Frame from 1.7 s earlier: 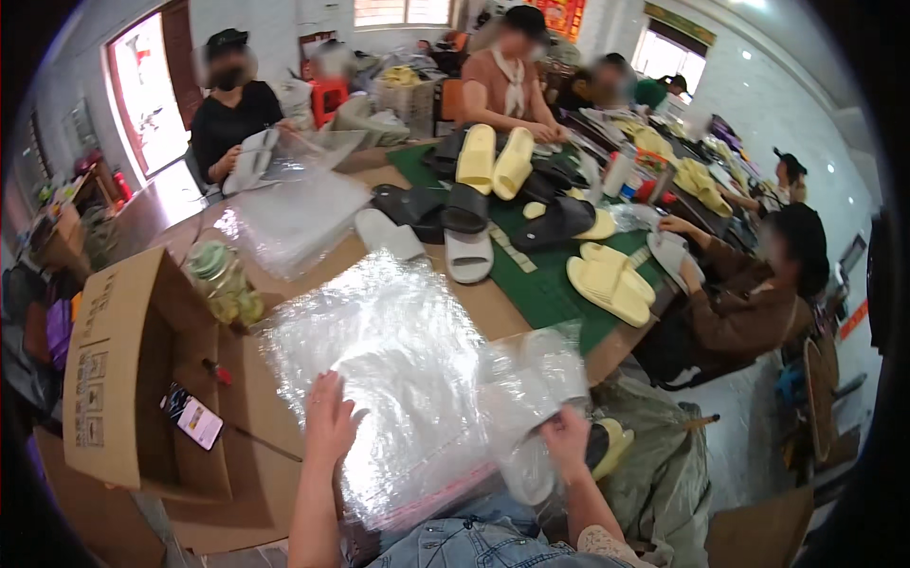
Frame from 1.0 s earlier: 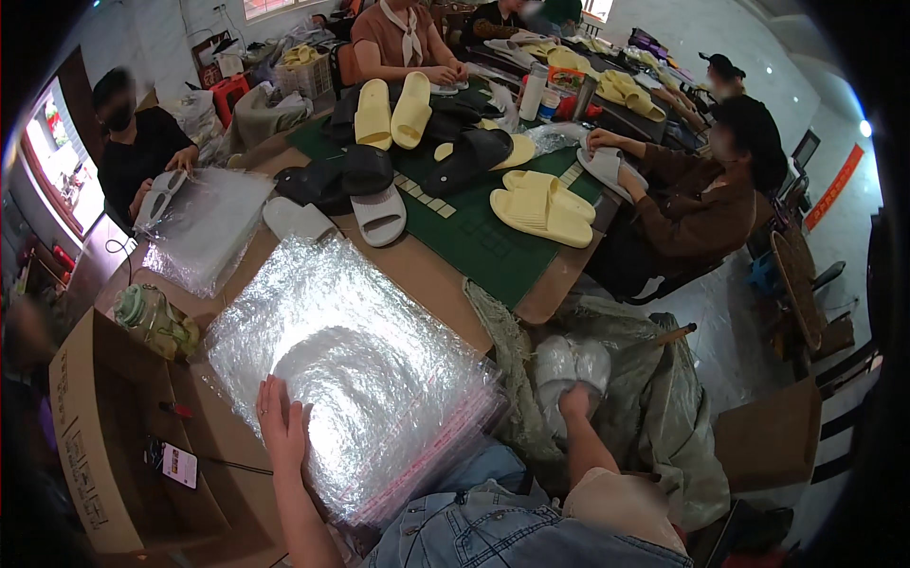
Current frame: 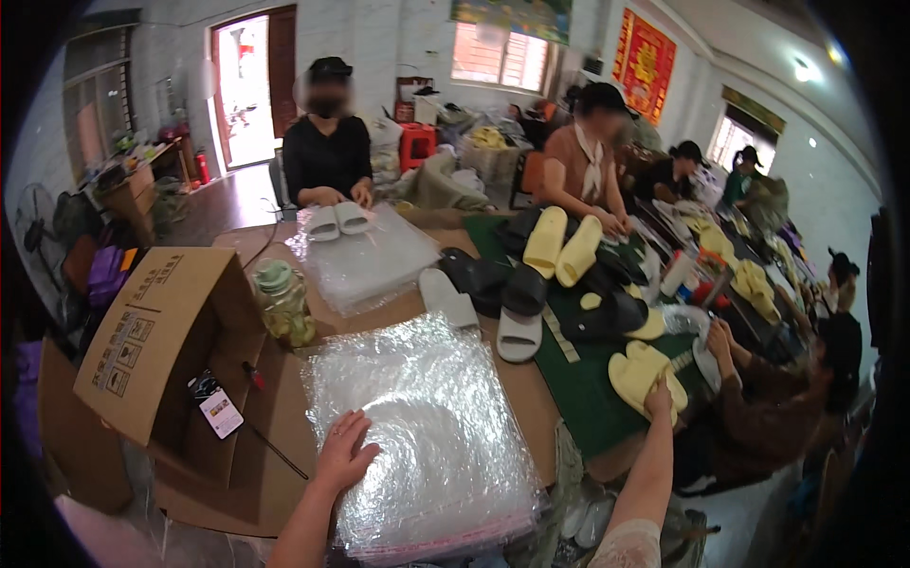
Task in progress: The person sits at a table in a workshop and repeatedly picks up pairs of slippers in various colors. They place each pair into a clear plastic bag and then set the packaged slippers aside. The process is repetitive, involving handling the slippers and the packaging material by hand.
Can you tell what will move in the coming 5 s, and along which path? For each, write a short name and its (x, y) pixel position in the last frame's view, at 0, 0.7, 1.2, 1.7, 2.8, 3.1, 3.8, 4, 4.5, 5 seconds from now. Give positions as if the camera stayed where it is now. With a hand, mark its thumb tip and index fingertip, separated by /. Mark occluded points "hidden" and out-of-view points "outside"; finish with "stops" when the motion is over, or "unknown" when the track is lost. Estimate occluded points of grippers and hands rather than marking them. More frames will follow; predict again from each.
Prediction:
pair of yellow slippers: (647, 381) (607, 437) (531, 502) (486, 521) (419, 442) stops
left hand: (376, 450)/(367, 423) (394, 468)/(386, 436) (410, 484)/(410, 468) (440, 482)/(449, 459) (388, 444)/(377, 409) stops
right hand: (647, 393)/(662, 377) (618, 431)/(624, 446) (546, 500)/(549, 483) (486, 528)/(501, 523) (419, 471)/(436, 447) stops

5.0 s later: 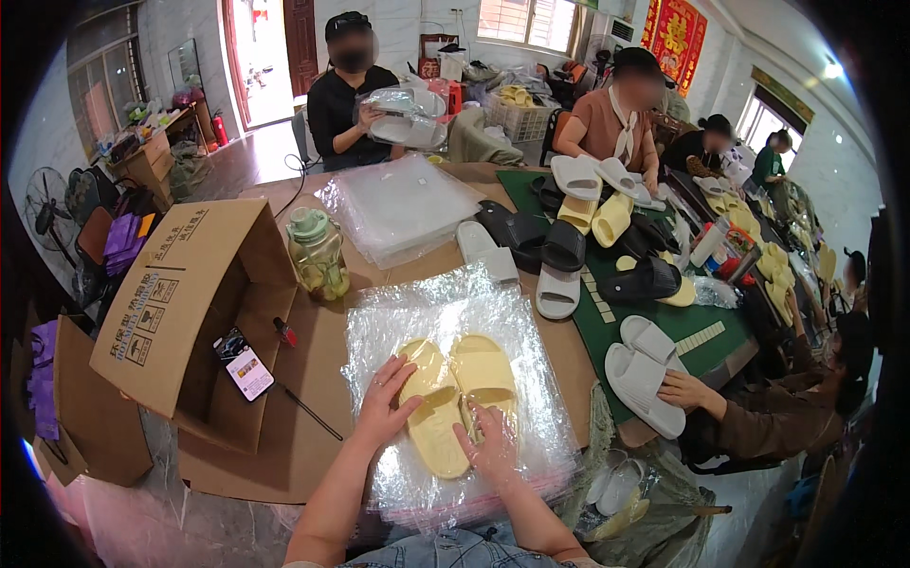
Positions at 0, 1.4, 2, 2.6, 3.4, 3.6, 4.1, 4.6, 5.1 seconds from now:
right hand: (456, 430)/(472, 407) (454, 429)/(471, 406) (455, 430)/(471, 407) (455, 430)/(471, 408) (456, 430)/(472, 406) (455, 430)/(472, 407) (470, 441)/(473, 430) (544, 481)/(543, 473) (444, 396)/(470, 394)

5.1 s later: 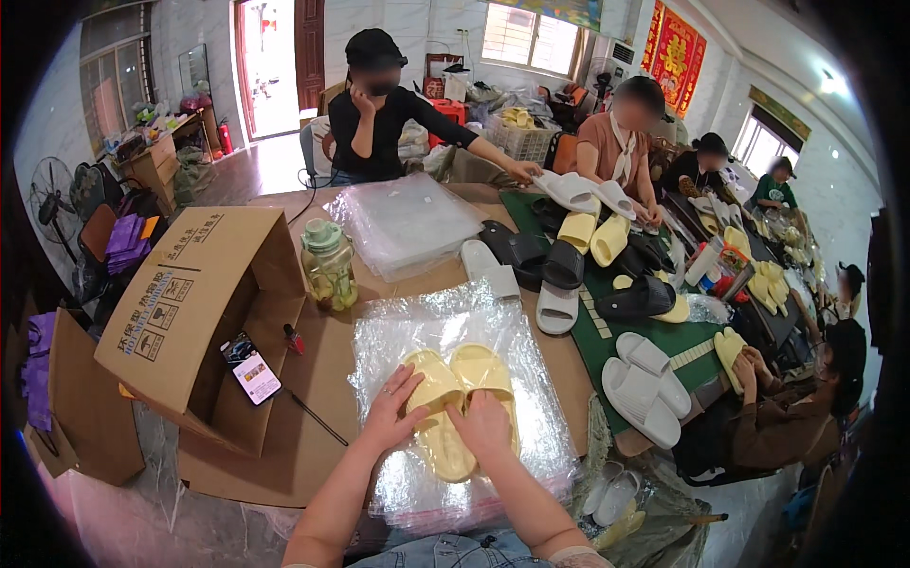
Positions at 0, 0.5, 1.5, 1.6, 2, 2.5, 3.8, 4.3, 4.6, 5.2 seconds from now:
pair of yellow slippers: (461, 406) (486, 433) (601, 480) hidden hidden hidden hidden hidden hidden hidden
clear plastic bag: (461, 412) (486, 438) (600, 482) hidden hidden hidden hidden hidden hidden hidden
pair of light gray slippers: (646, 389) (646, 389) (646, 389) (646, 389) (646, 389) (642, 382) (524, 478) (464, 438) (464, 443) (467, 427)
left hand: (426, 410)/(421, 377) (425, 405)/(414, 374) (412, 409)/(406, 382) (413, 409)/(408, 381) (416, 411)/(412, 382) (427, 413)/(418, 386) (479, 459)/(493, 436) (453, 459)/(470, 436) (470, 474)/(488, 449) (469, 481)/(459, 423)
right hand: (448, 406)/(472, 404) (489, 434)/(503, 441) (568, 482)/(576, 479) (554, 480)/(562, 478) (572, 504)/(580, 503) (649, 389)/(655, 374) (516, 487)/(532, 485) (465, 446)/(472, 443) (466, 449)/(472, 446) (470, 427)/(485, 435)

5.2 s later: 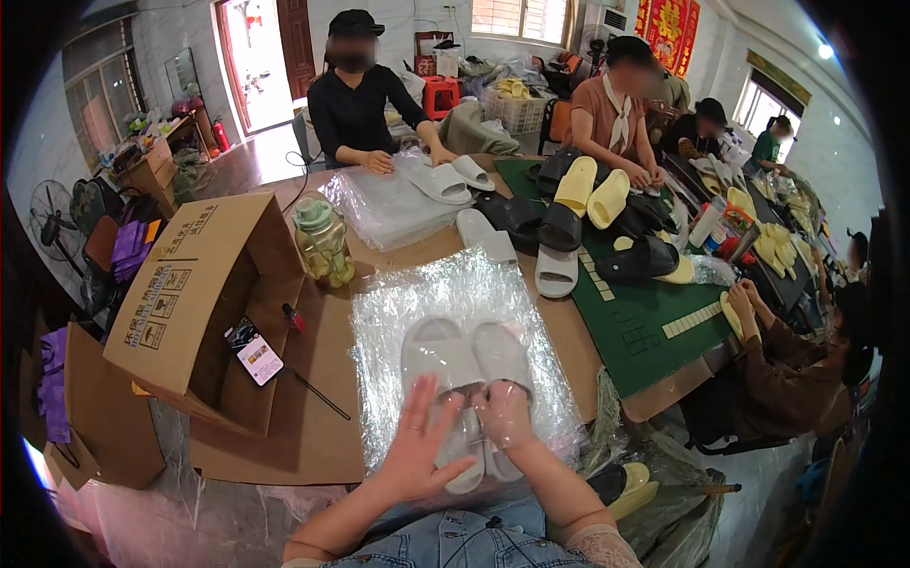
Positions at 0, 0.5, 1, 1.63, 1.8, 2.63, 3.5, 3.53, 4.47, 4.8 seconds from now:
pair of light gray slippers: (465, 395) (494, 374) (493, 374) (464, 383) (462, 385) (461, 380) (464, 382) (463, 382) (506, 389) (680, 434)
clear plastic bag: (464, 390) (482, 374) (482, 385) (463, 389) (461, 389) (461, 380) (464, 388) (462, 387) (503, 395) (679, 436)
left hand: (468, 449)/(452, 389) (445, 458)/(441, 421) (419, 487)/(430, 455) (397, 459)/(394, 447) (411, 398)/(403, 363) (426, 391)/(415, 352) (423, 392)/(414, 351) (423, 392)/(413, 351) (420, 385)/(407, 351) (410, 387)/(402, 353)
right hand: (470, 395)/(486, 403) (501, 372)/(514, 383) (497, 375)/(510, 382) (457, 386)/(475, 373) (457, 395)/(475, 374) (462, 402)/(479, 383) (538, 517)/(517, 508) (541, 500)/(524, 496) (517, 411)/(528, 416) (680, 461)/(681, 468)

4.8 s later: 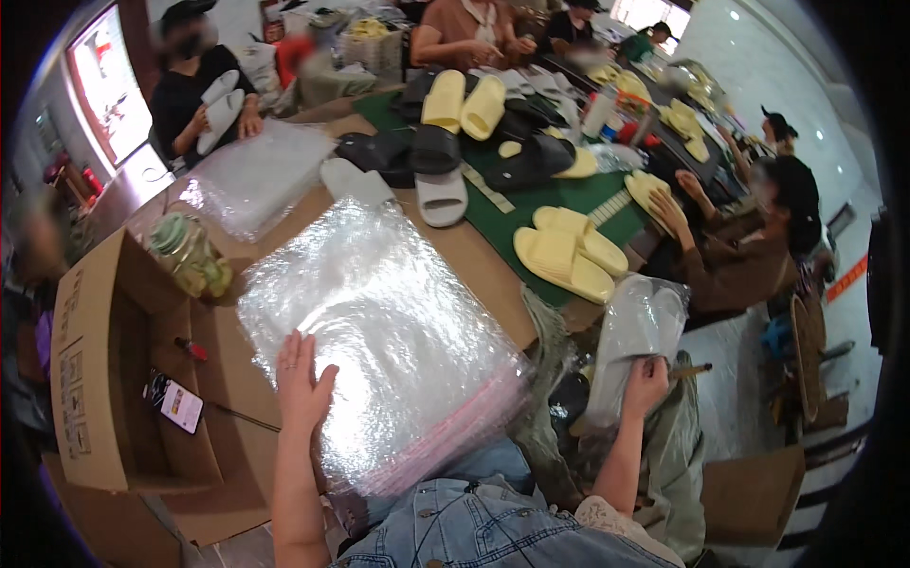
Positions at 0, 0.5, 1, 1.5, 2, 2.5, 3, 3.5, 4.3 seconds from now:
pair of light gray slippers: (636, 345) (581, 393) (584, 369) stops
clear plastic bag: (636, 348) (580, 396) (584, 369) stops
pair of yellow slippers: (570, 253) (570, 253) (570, 253) (570, 251) (493, 389) (400, 326) (471, 327) (496, 436) (476, 401)
left hand: (331, 370)/(309, 337) (320, 372)/(302, 342) (318, 374)/(301, 347) (331, 370)/(303, 334) (337, 366)/(297, 312) (336, 367)/(308, 338) (396, 422)/(391, 390) (367, 372)/(368, 367) (388, 381)/(394, 375)
right hand: (640, 361)/(644, 367) (564, 405)/(573, 401) (565, 355)/(566, 356) (575, 255)/(582, 241) (506, 371)/(493, 356) (400, 312)/(418, 310) (483, 315)/(478, 312) (511, 423)/(492, 410) (482, 398)/(493, 388)

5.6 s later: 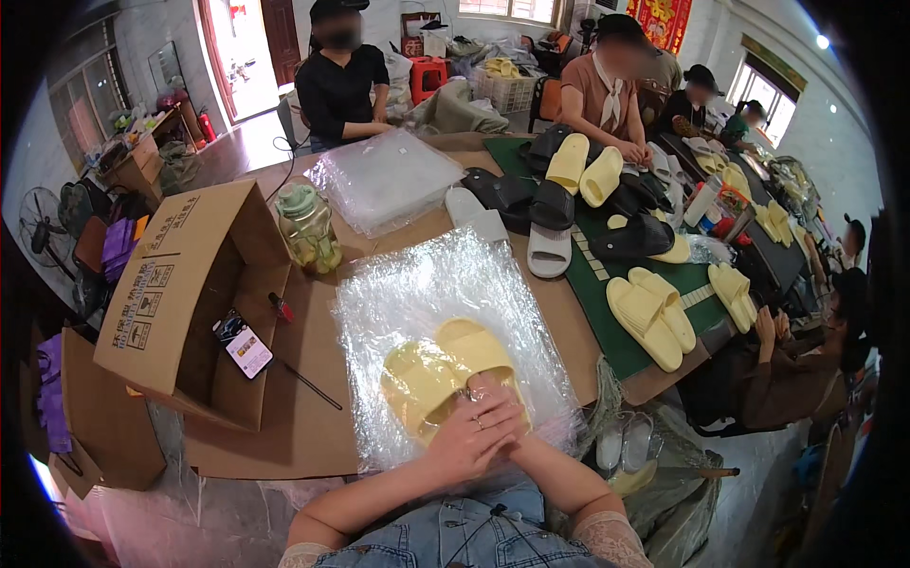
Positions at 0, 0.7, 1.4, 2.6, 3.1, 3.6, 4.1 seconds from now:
pair of yellow slippers: (452, 381) (453, 366) (458, 367) stops
left hand: (506, 438)/(521, 418) (453, 432)/(462, 395) unknown
right hand: (462, 397)/(468, 388) (450, 376)/(469, 354) (456, 382)/(469, 366) (455, 381)/(467, 365) (456, 402)/(466, 370) (517, 453)/(511, 441) (457, 364)/(477, 359)

